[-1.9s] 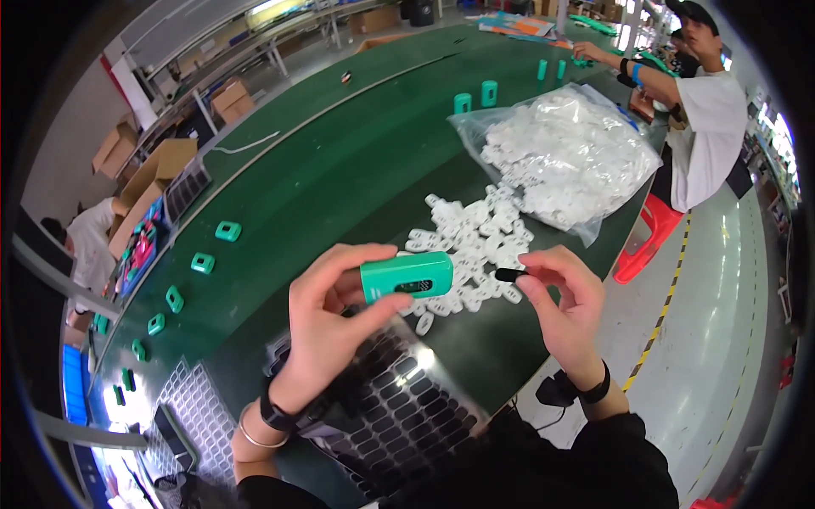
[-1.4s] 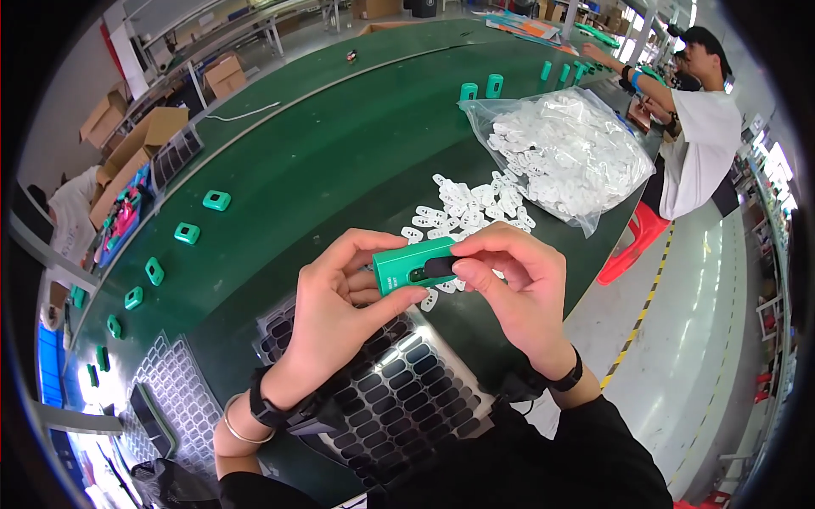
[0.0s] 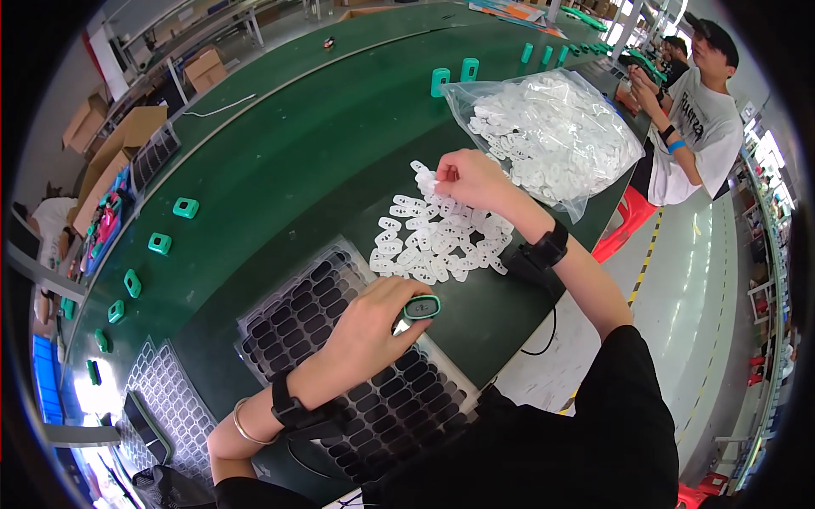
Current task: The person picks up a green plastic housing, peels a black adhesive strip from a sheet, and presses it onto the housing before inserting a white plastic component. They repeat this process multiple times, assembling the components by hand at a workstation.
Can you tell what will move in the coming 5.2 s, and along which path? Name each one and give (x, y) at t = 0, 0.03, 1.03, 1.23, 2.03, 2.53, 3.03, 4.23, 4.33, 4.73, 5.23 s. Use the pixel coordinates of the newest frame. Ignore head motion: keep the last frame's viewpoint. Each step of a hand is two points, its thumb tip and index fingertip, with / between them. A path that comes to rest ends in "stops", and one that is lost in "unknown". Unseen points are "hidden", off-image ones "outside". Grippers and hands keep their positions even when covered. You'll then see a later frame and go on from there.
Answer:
green plastic housing: (419, 308) (419, 307) (438, 297) (454, 305) (467, 305) (472, 303) (469, 303) (214, 192) (214, 194) (219, 172) (219, 172)
white oval plastic insert: (433, 186) (435, 186) hidden hidden (409, 303) (409, 304) hidden hidden hidden hidden hidden
left hand: (424, 318)/(426, 296) (425, 318)/(428, 296) (426, 324)/(423, 293) (413, 330)/(410, 299) (404, 324)/(404, 296) (411, 323)/(407, 294) (407, 324)/(405, 297) (206, 190)/(199, 182) (209, 192)/(199, 179) (330, 226)/(326, 177) (369, 247)/(360, 201)
right hand: (440, 183)/(444, 180) (441, 183)/(444, 180) (467, 319)/(448, 310) (436, 325)/(429, 314) (439, 323)/(415, 310) (436, 325)/(412, 310) (439, 327)/(415, 310) (385, 367)/(369, 340) (387, 365)/(371, 339) (391, 364)/(369, 341) (385, 360)/(373, 338)

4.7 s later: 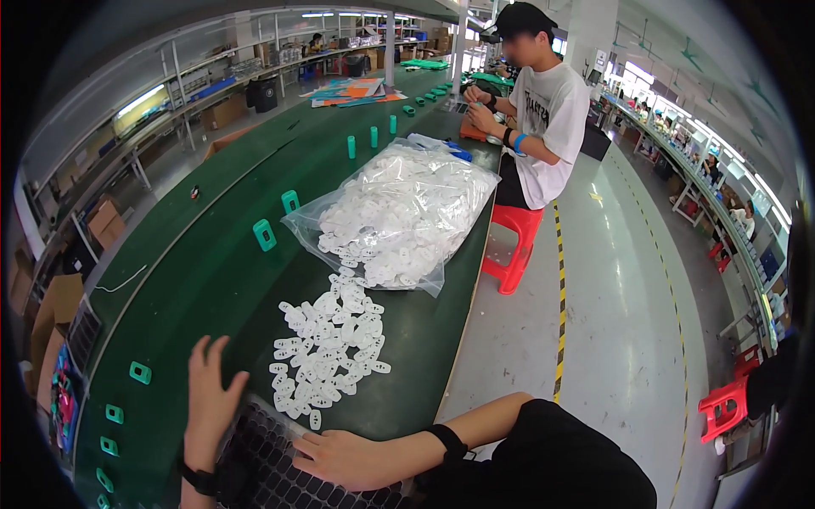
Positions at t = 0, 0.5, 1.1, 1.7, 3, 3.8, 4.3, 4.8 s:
left hand: (239, 380)/(220, 340) (277, 387)/(255, 351) (267, 381)/(248, 347) unknown
right hand: (339, 476)/(310, 464) (333, 473)/(312, 461) (338, 473)/(320, 461) (341, 456)/(317, 446) (319, 473)/(328, 450) (321, 466)/(335, 450) (336, 426)/(353, 424) (379, 408)/(401, 415)

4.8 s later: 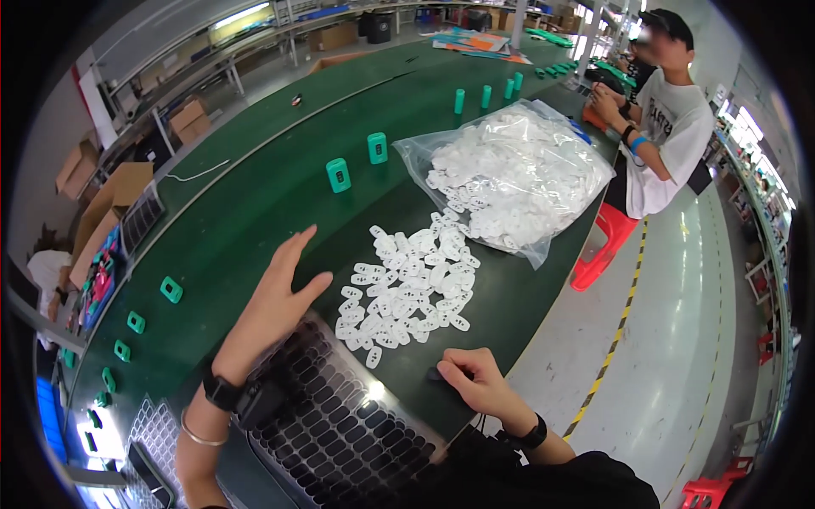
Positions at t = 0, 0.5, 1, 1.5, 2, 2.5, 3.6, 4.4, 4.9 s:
green plastic housing: (337, 176) (332, 178) (308, 274) (274, 435) (273, 434) (270, 431) (277, 444) (326, 400) (335, 382)
black adhesive strip: (434, 374) (436, 373) (432, 366) (292, 434) (293, 434) (290, 428) hidden hidden hidden
white oval plastic insert: hidden hidden hidden hidden hidden hidden hidden (378, 244) (341, 370)
left hand: (326, 275)/(309, 227) (340, 184)/(325, 164) (304, 287)/(296, 238) (300, 447)/(272, 417) (300, 445)/(277, 424) (299, 443)/(272, 420) (292, 452)/(271, 427) (342, 403)/(336, 377) (352, 392)/(340, 364)
right hand: (440, 364)/(458, 378) (438, 363)/(461, 376) (443, 368)/(452, 377) (311, 428)/(315, 420) (307, 430)/(309, 423) (305, 426)/(308, 419) (294, 446)/(279, 435) (388, 253)/(392, 248) (360, 361)/(349, 356)

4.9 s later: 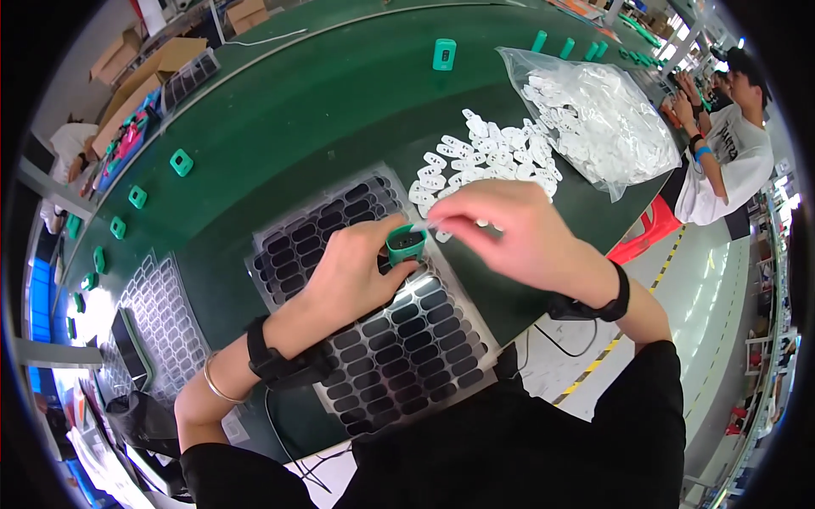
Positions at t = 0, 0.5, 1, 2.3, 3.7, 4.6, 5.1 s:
green plastic housing: (405, 244) (408, 241) (384, 252) (400, 256) (251, 109) stops
green plastic housing: (443, 53) (443, 53) (443, 53) (443, 53) (443, 53) (458, 213) (472, 195)
black adhesive strip: hidden hidden hidden hidden hidden (519, 241) (498, 244)
white oval plastic insert: (422, 227) (406, 237) hidden hidden hidden hidden hidden
left hand: (410, 267)/(407, 230) (413, 263)/(412, 225) (400, 269)/(390, 240) (399, 276)/(398, 244) (401, 70)/(376, 47) (425, 213)/(445, 191) (453, 237)/(463, 169)
right hand: (446, 222)/(438, 211) (448, 252)/(429, 243) (423, 259)/(419, 247) (430, 268)/(389, 262) (433, 307)/(430, 281) (514, 251)/(529, 246) (512, 250)/(511, 232)

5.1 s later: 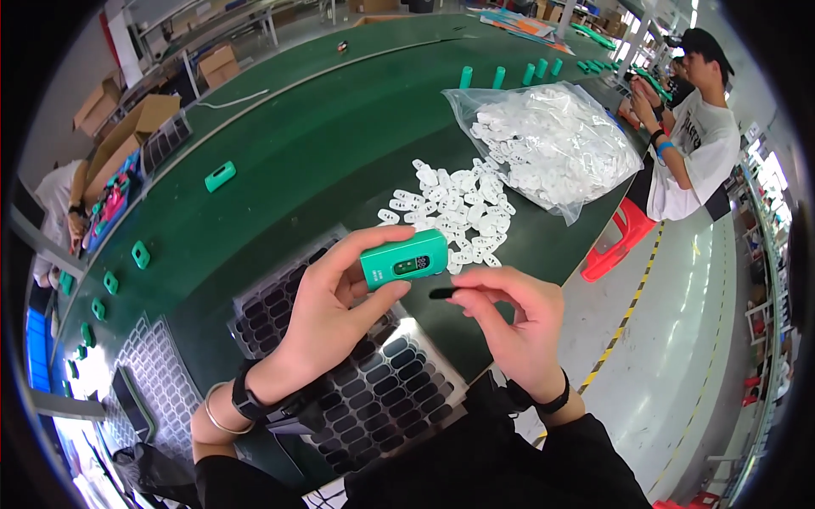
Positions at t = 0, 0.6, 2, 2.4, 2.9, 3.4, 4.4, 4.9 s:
green plastic housing: (405, 257) (401, 279) (387, 325) (384, 331) (384, 328) (386, 335) (253, 152) (253, 152)
left hand: (402, 291)/(403, 228) (393, 302)/(409, 262) (395, 345)/(392, 312) (394, 347)/(389, 313) (394, 347)/(391, 314) (391, 350)/(387, 320) (263, 166)/(255, 134) (449, 91)/(465, 73)
right hand: (457, 296)/(453, 280) (426, 286)/(426, 250) (415, 306)/(409, 297) (430, 325)/(410, 325) (429, 330)/(415, 327) (419, 332)/(398, 333) (403, 368)/(402, 345) (386, 368)/(383, 346)

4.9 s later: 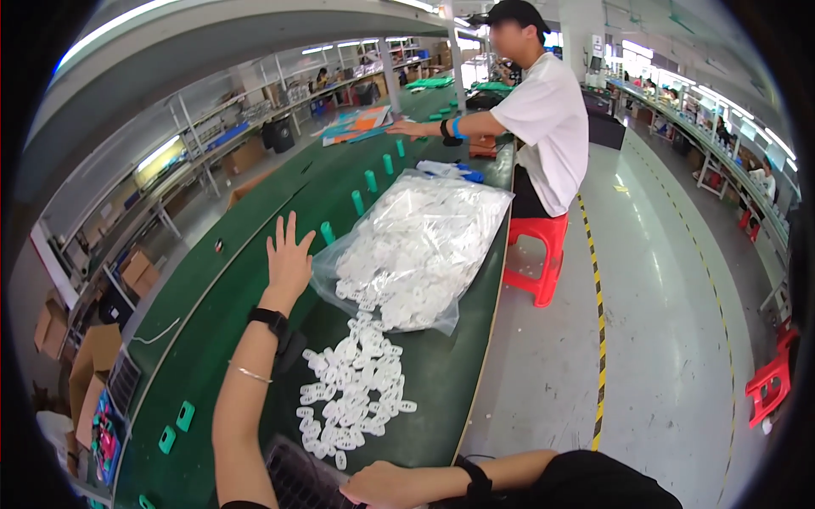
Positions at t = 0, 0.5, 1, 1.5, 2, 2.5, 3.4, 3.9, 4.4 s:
green plastic housing: (294, 258) (294, 258) (291, 279) (261, 303) (231, 497) (229, 505) outside (200, 495) (158, 482)
left hand: (305, 260)/(308, 236) (300, 269)/(292, 262) (294, 290)/(283, 271) (263, 307)/(251, 290) (241, 496)/(208, 479) (243, 504)/(206, 486) outside/(204, 492) (197, 494)/(160, 476) (168, 506)/(140, 490)
right hand: outside/(361, 499) outside/(365, 505) outside/(365, 502) (366, 501)/(365, 499) (365, 506)/(351, 496) outside/(354, 507) (393, 506)/(365, 501) (386, 477)/(372, 474) (387, 499)/(374, 494)

